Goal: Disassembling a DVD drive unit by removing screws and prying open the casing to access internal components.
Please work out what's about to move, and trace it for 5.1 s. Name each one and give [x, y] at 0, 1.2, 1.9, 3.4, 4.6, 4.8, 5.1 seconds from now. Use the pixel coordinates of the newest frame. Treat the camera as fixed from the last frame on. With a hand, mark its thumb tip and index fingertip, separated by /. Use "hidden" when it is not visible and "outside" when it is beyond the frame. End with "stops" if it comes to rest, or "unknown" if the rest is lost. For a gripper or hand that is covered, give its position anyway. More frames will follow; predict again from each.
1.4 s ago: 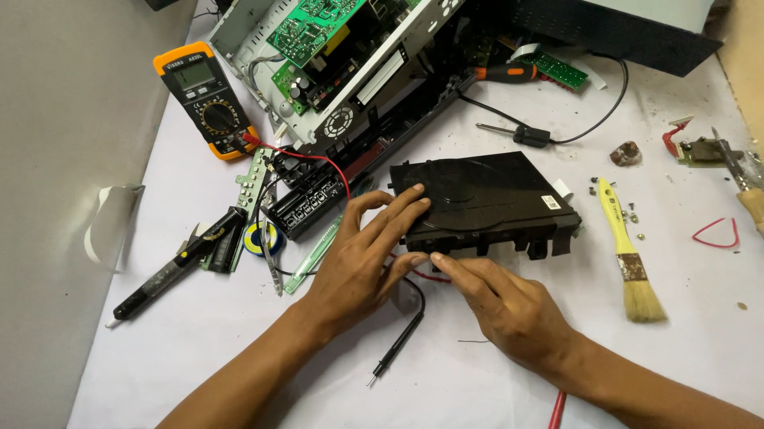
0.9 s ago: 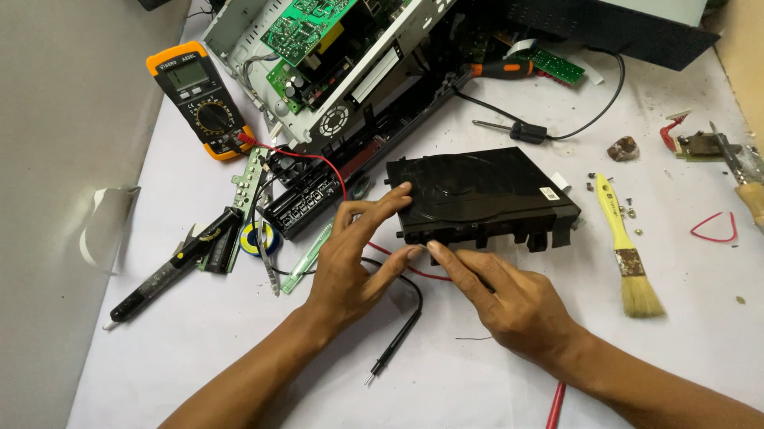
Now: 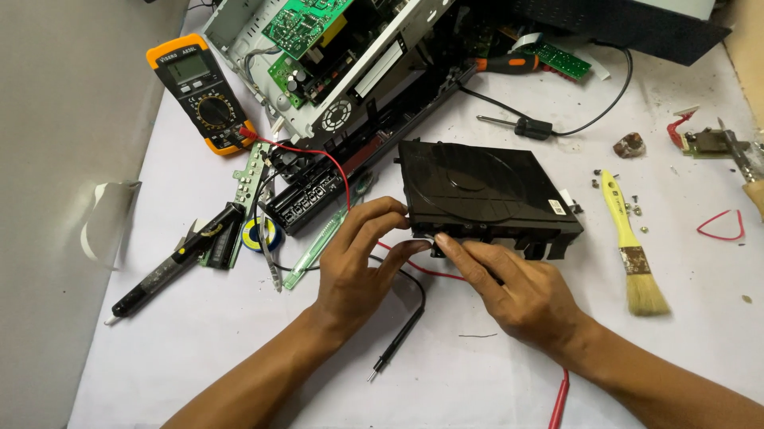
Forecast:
black DVD drive mechanism: [492, 231] [479, 219] [469, 204] [473, 225] [466, 199] stops
black plastic drive cover: [485, 186] [477, 180] [467, 171] [474, 182] [466, 167] stops
small red-handled screwdriver: hidden [535, 232] [582, 213] [603, 217] [593, 208] stops
left hand: [423, 238]/[404, 220] [398, 232]/[394, 214] [386, 220]/[375, 199] [394, 216]/[395, 203] [380, 204]/[368, 181] stops
right hand: [467, 252]/[444, 238] [569, 245]/[554, 230] [575, 209]/[579, 205] [571, 214]/[571, 217] [611, 206]/[599, 203] stops

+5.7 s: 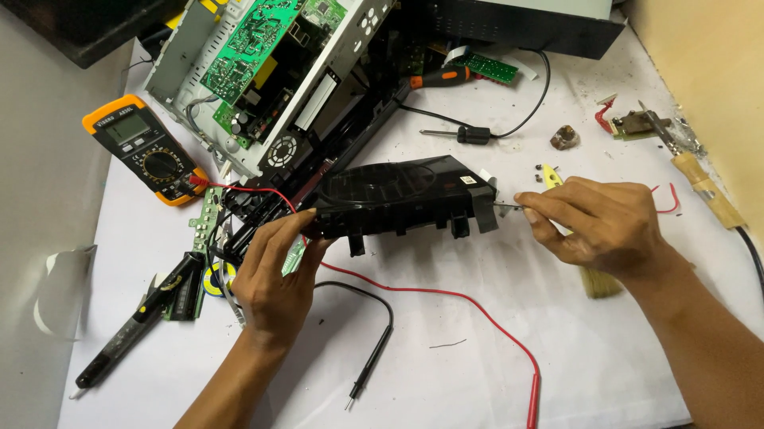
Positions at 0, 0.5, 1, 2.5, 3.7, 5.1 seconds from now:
black DVD drive mechanism: [403, 214] [405, 215] [401, 208] [398, 214] [425, 198] [419, 202]
black plastic drive cover: [400, 184] [402, 184] [396, 178] [395, 205] [410, 156] [407, 157]
small red-handled screwdriver: [521, 206] [525, 206] [522, 198] [519, 227] [500, 207] [498, 209]
left hand: [325, 232]/[307, 213] [326, 233]/[308, 215] [323, 231]/[303, 212] [476, 226]/[485, 208] [453, 196]/[473, 167] [451, 197]/[473, 169]
right hand: [532, 203]/[521, 199] [541, 201]/[530, 197] [534, 199]/[524, 189] [527, 224]/[526, 224] [508, 212]/[502, 200] [512, 207]/[504, 204]

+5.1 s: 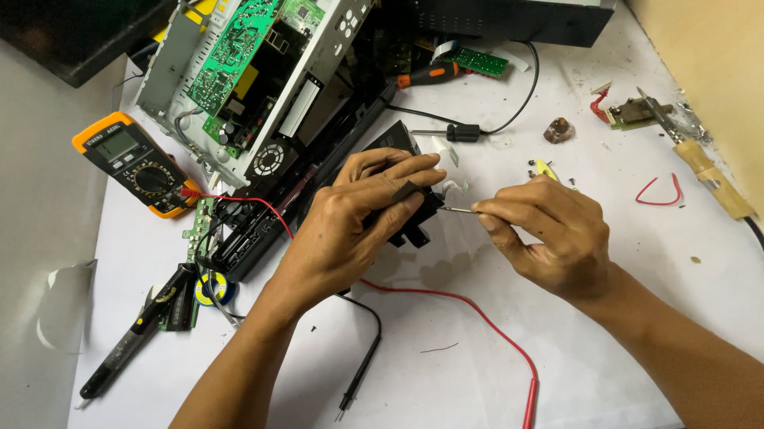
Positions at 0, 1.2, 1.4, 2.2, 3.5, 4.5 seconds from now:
black DVD drive mechanism: [388, 209] [380, 209] [384, 212] [383, 239] [376, 255] [387, 243]
black plastic drive cover: [372, 164] [362, 179] [364, 185] [376, 231] [373, 239] [382, 229]
small red-handled screwdriver: [474, 211] [478, 213] [480, 213] [495, 226] [474, 256] [479, 246]
left hand: [419, 202]/[442, 173] [431, 211]/[454, 179] [441, 216]/[462, 185] [460, 262]/[453, 228] [341, 320]/[344, 208] [338, 295]/[312, 243]
right hand: [487, 209]/[480, 205] [487, 214]/[482, 208] [488, 214]/[486, 213] [479, 261]/[471, 222] [475, 270]/[454, 248] [479, 277]/[458, 229]

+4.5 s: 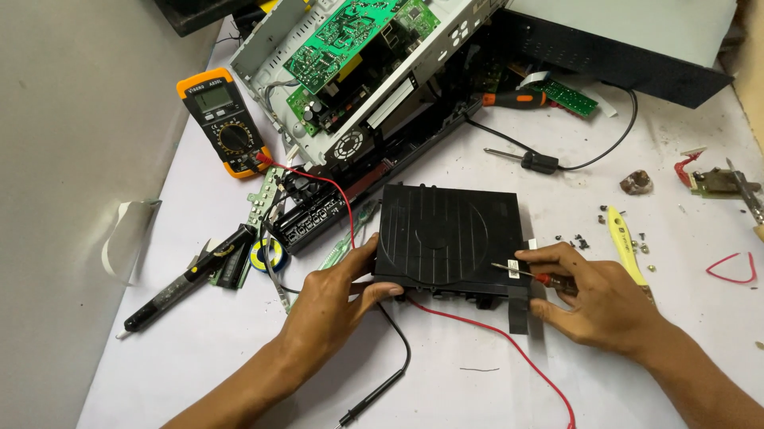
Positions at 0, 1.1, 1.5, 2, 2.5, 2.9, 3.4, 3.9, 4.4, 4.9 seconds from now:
black DVD drive mechanism: [451, 253] [454, 252] [447, 247] [452, 254] [442, 260] [434, 258] [418, 266] stops
black plastic drive cover: [450, 238] [454, 239] [448, 234] [455, 244] [442, 256] [429, 255] [410, 259] [415, 261] stops
small red-handled screwdriver: [540, 278] [514, 239] [493, 233] [507, 262] [524, 275] [575, 278] [556, 312] [552, 310] [551, 310] [546, 320]
left hand: [397, 292]/[384, 235] [402, 284]/[385, 233] [400, 277]/[386, 224] [406, 265]/[399, 214] [384, 225]/[392, 197] [374, 243]/[375, 195] [363, 240]/[362, 193] [369, 239]/[368, 195] stops
right hand: [532, 308]/[522, 256] [492, 322]/[483, 189] [478, 309]/[463, 180] [463, 321]/[495, 200] [488, 309]/[513, 201] [593, 288]/[553, 262] [583, 327]/[537, 289] [573, 328]/[535, 290] [575, 329]/[530, 290] [562, 325]/[516, 294]

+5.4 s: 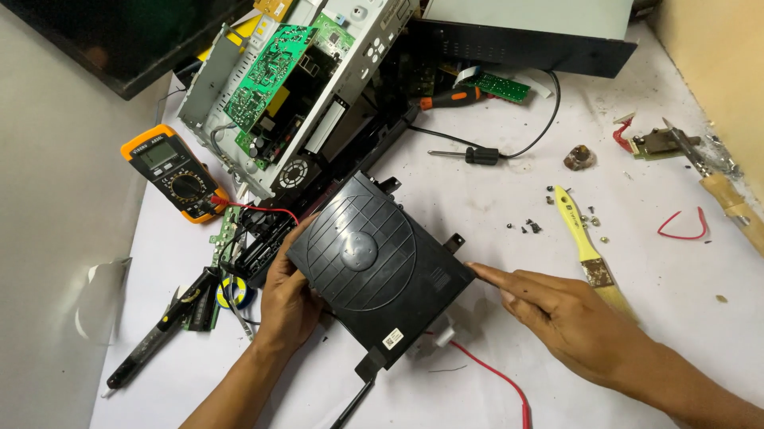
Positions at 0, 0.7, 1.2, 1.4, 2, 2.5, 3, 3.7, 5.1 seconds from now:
black DVD drive mechanism: [380, 272] [393, 290] [396, 301] [398, 301] [397, 310] [396, 308] [397, 303] [403, 303] [396, 325]
black plastic drive cover: [378, 268] [390, 287] [390, 301] [392, 304] [390, 312] [389, 309] [391, 304] [401, 303] [382, 325]
small red-handled screwdriver: [497, 286] [494, 245] [458, 233] [456, 233] [463, 240] [451, 242] [454, 234] [442, 231] [451, 231]
left hand: [325, 267]/[318, 220] [333, 270]/[335, 224] [328, 280]/[336, 233] [326, 281]/[336, 239] [325, 287]/[338, 246] [324, 285]/[336, 244] [327, 283]/[338, 241] [334, 284]/[347, 240] [327, 290]/[343, 249]
right hand: [508, 301]/[474, 267] [497, 256]/[464, 228] [454, 245]/[423, 207] [456, 247]/[423, 209] [465, 250]/[428, 217] [442, 257]/[421, 216] [446, 249]/[417, 212] [445, 244]/[417, 205] [458, 239]/[433, 227]

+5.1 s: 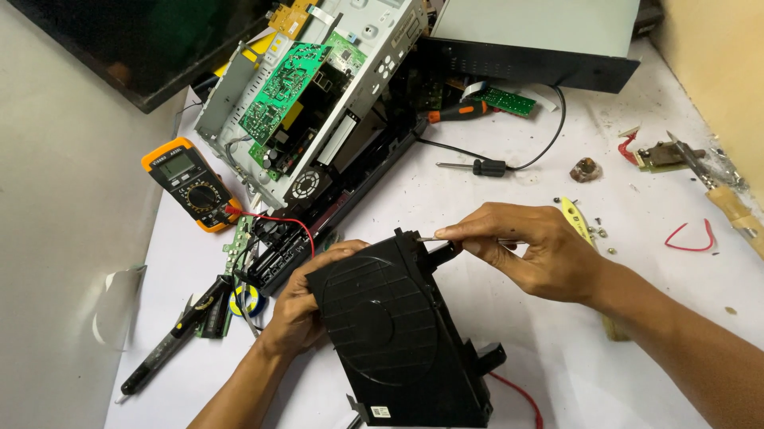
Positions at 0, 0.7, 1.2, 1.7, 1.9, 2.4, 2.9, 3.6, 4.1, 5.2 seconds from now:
black DVD drive mechanism: [406, 331] [405, 333] [405, 328] [406, 328] [409, 329] [417, 305] [415, 312] [417, 294] [410, 276] [381, 249]
black plastic drive cover: [392, 331] [390, 332] [392, 329] [394, 328] [395, 328] [414, 303] [415, 308] [535, 80] [485, 122] [466, 153]
small red-handled screwdriver: [460, 240] [458, 241] [457, 240] [457, 241] [459, 240] [506, 205] [478, 259] [603, 111] [546, 148] [503, 264]
left hand: [338, 297]/[354, 256] [337, 294]/[351, 250] [339, 290]/[353, 246] [342, 290]/[356, 246] [345, 288]/[359, 245] [350, 283]/[364, 237] [356, 279]/[366, 235] [360, 271]/[362, 241] [344, 260]/[347, 231] [310, 262]/[298, 232]
right hand: [467, 247]/[442, 236] [455, 245]/[430, 233] [453, 245]/[431, 231] [454, 248]/[431, 230] [455, 248]/[434, 230] [470, 210]/[469, 197] [460, 284]/[469, 269] [571, 110]/[592, 131] [518, 160]/[529, 131] [485, 269]/[478, 247]

